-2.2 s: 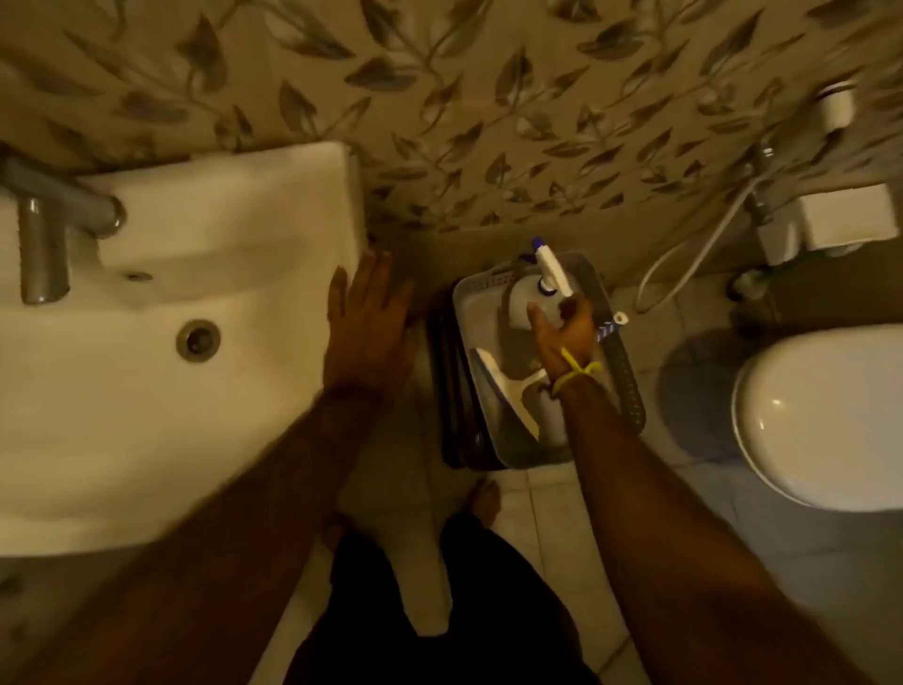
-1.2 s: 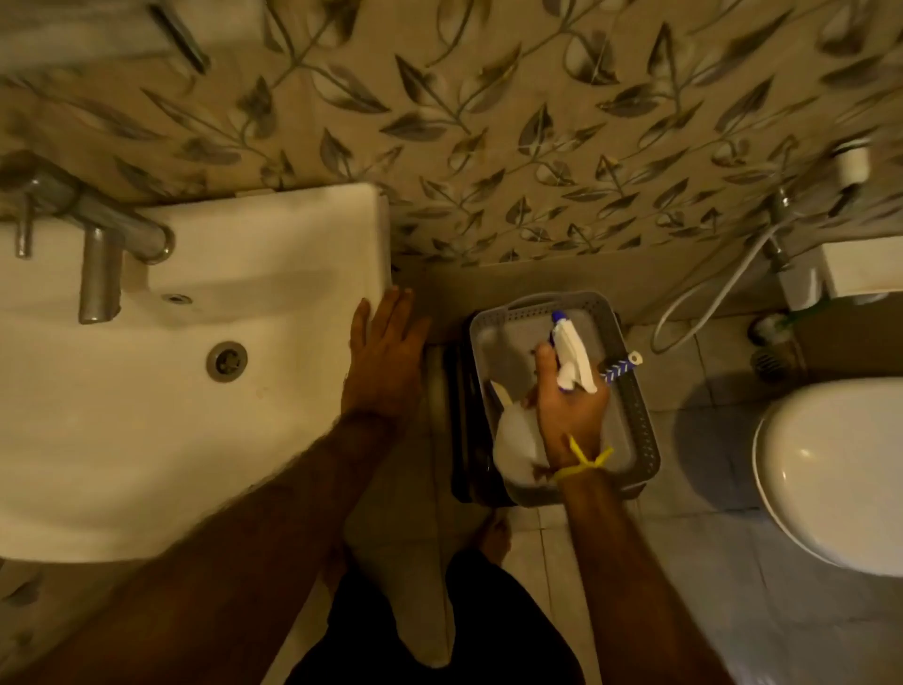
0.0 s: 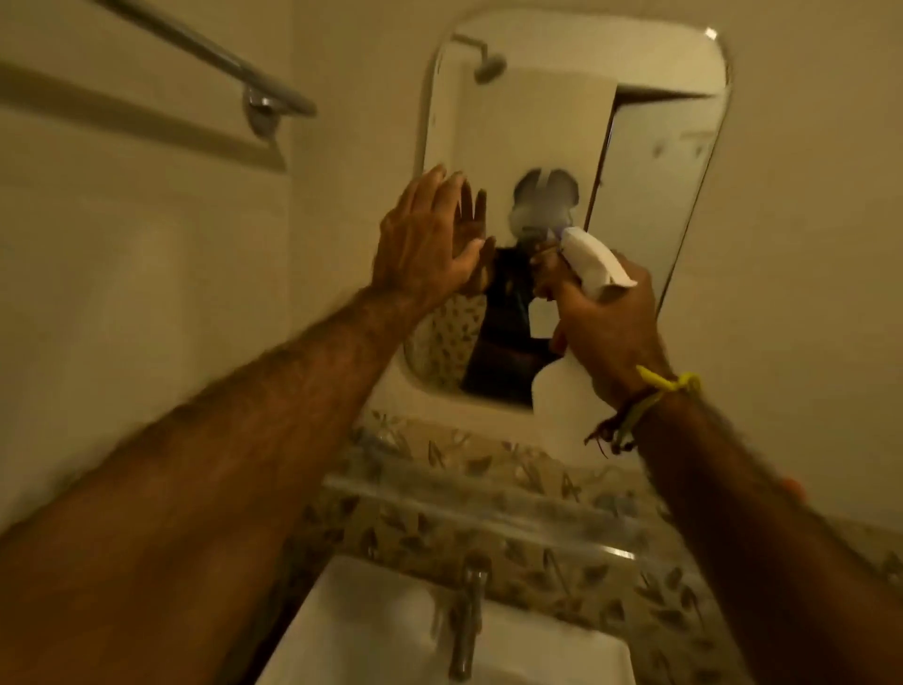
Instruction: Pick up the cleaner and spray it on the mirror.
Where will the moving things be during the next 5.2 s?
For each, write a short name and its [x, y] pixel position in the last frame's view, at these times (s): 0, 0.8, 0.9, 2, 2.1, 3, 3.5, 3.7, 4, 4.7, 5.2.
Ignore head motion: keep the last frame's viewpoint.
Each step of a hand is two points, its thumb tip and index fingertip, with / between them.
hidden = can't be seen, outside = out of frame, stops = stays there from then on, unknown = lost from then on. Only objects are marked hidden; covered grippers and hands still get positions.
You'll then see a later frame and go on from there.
white spray bottle with blue nozzle: [581, 346] [594, 209] [579, 205] [535, 360] [529, 376] [577, 408] [599, 287] [623, 236] [661, 199] [650, 318] [596, 435]
left hand: [481, 241]/[458, 173] [442, 232]/[414, 121] [437, 234]/[413, 122] [427, 332]/[405, 247] [423, 340]/[404, 260] [450, 294]/[440, 193] [461, 252]/[461, 158] [472, 237]/[481, 140] [480, 221]/[485, 133] [503, 248]/[511, 165] [501, 339]/[508, 238]
right hand: [549, 257]/[567, 234] [548, 84]/[580, 79] [535, 84]/[568, 78] [492, 265]/[521, 248] [486, 285]/[511, 272] [511, 331]/[529, 329] [542, 192]/[565, 178] [569, 122]/[591, 114] [633, 65]/[657, 63] [608, 227]/[624, 222] [544, 350]/[559, 349]

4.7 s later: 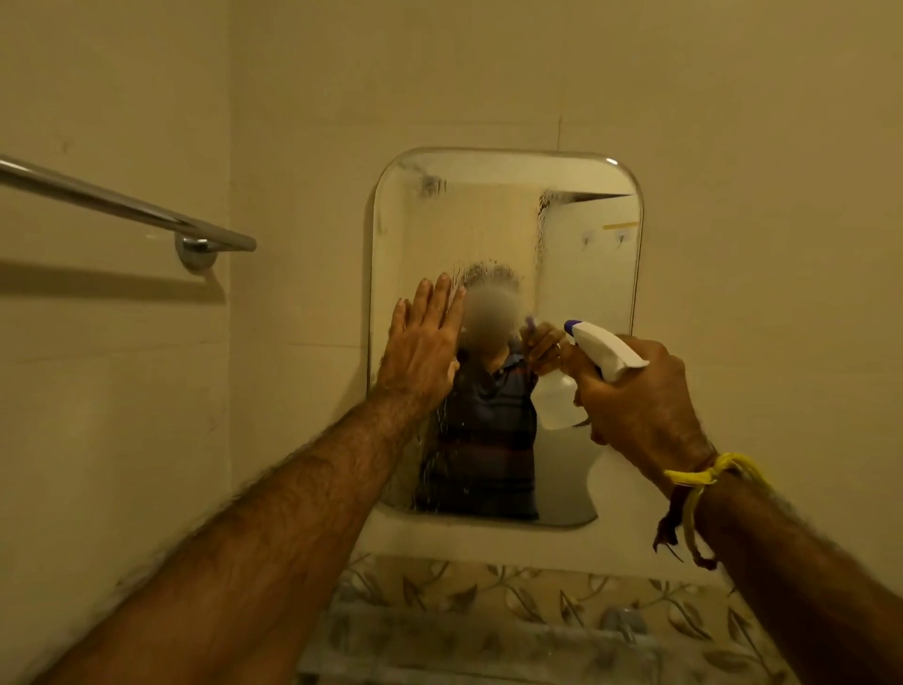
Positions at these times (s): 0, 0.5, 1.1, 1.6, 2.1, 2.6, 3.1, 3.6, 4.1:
white spray bottle with blue nozzle: [624, 431] [594, 569] [649, 531] [660, 370] [717, 335] [724, 479] [671, 608] [584, 668] [445, 612]
left hand: [460, 361]/[458, 284] [471, 455]/[464, 351] [476, 451]/[482, 340] [494, 377]/[490, 333] [517, 348]/[521, 268] [519, 442]/[510, 319] [509, 454]/[492, 348] [457, 476]/[420, 396] [397, 488]/[364, 410]
right hand: [564, 345]/[577, 335] [520, 474]/[535, 468] [572, 441]/[583, 436] [589, 283]/[601, 281] [664, 232]/[677, 219] [654, 384]/[665, 379] [611, 505]/[621, 501] [524, 573]/[534, 576] [388, 517]/[402, 526]

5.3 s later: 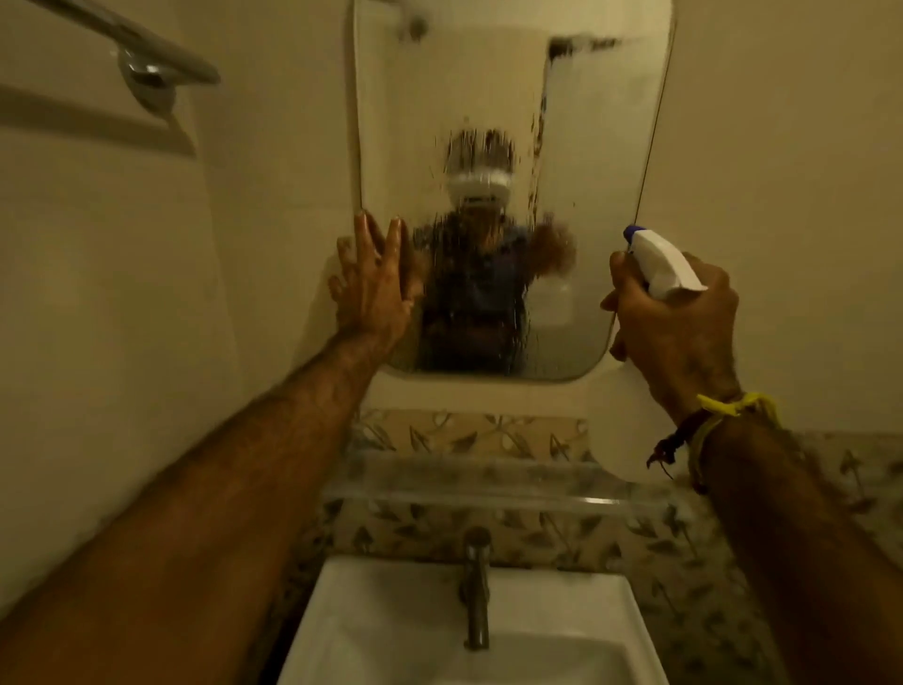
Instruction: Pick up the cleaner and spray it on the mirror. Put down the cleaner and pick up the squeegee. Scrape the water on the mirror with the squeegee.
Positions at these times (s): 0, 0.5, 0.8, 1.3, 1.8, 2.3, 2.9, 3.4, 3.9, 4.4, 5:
white spray bottle with blue nozzle: [649, 353] [608, 481] outside outside outside outside outside stops
left hand: [421, 295]/[392, 221] [447, 394]/[413, 318] [485, 584]/[481, 528] outside/[570, 673] outside/[651, 632] outside/[650, 638] outside/[656, 648] outside/[656, 673] outside outside/[657, 679] [648, 649]/[649, 595]
right hand: [616, 248]/[632, 235] [570, 397]/[578, 390] [596, 601]/[598, 600] outside outside outside outside outside outside outside outside

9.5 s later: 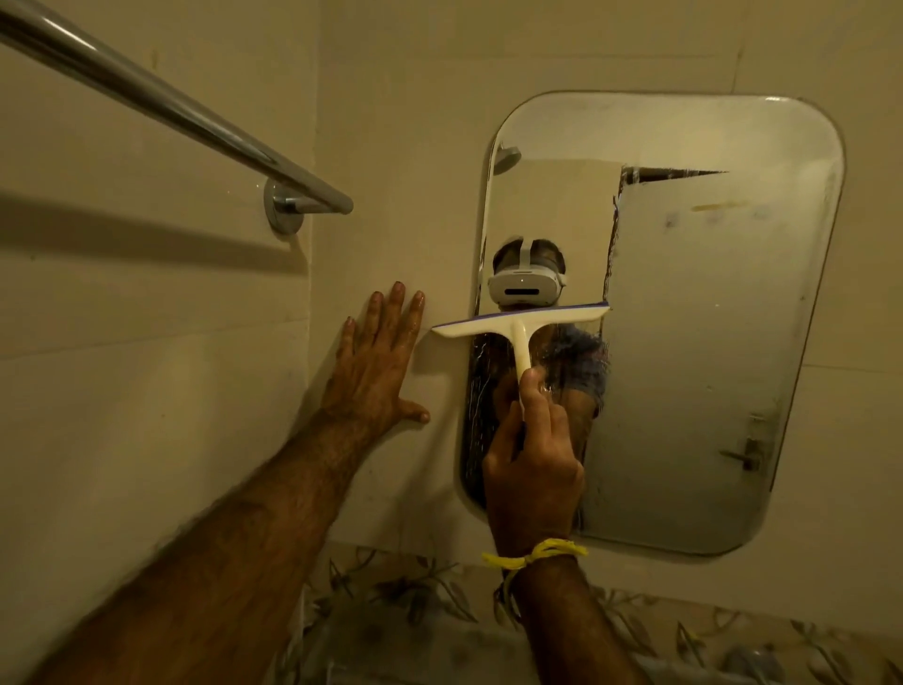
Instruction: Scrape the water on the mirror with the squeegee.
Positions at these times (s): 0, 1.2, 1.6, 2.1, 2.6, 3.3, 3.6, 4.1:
white and blue squeegee: [522, 353] [516, 539] [561, 601] [564, 543] [625, 233] [622, 142] [618, 199] [610, 270]
left hand: [436, 418]/[411, 292] [458, 454]/[414, 348] [459, 455]/[415, 349] [449, 385]/[419, 330] [518, 254]/[482, 199] [538, 309]/[485, 207] [519, 277]/[475, 208] [482, 321]/[467, 265]
right hand: [512, 410]/[528, 372] [507, 615]/[515, 570] [542, 674]/[559, 620] [541, 619]/[559, 574] [617, 282]/[638, 243] [613, 186]/[634, 148] [604, 254]/[628, 217] [589, 327]/[617, 293]

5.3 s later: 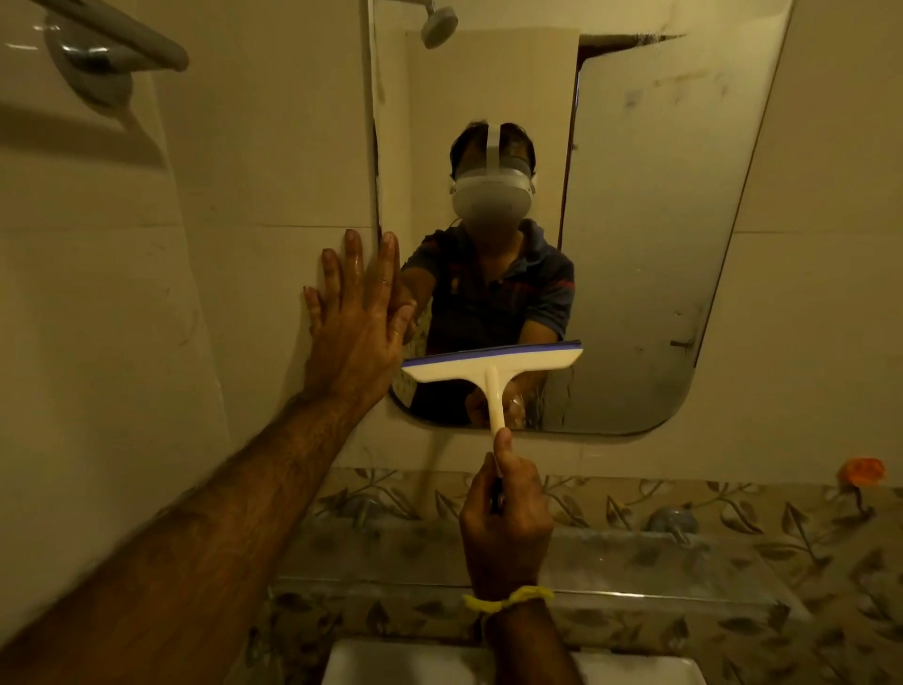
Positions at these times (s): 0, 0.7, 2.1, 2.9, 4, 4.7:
white and blue squeegee: [495, 400] [495, 410] outside [602, 173] [540, 436] [633, 309]
left hand: [409, 305]/[381, 238] [420, 339]/[383, 263] [488, 199]/[440, 74] [464, 208]/[425, 112] [459, 334]/[452, 275] [493, 227]/[474, 140]
right hand: [485, 462]/[499, 430] [485, 469]/[500, 437] outside [586, 220]/[607, 187] [527, 491]/[544, 447] [623, 353]/[634, 318]

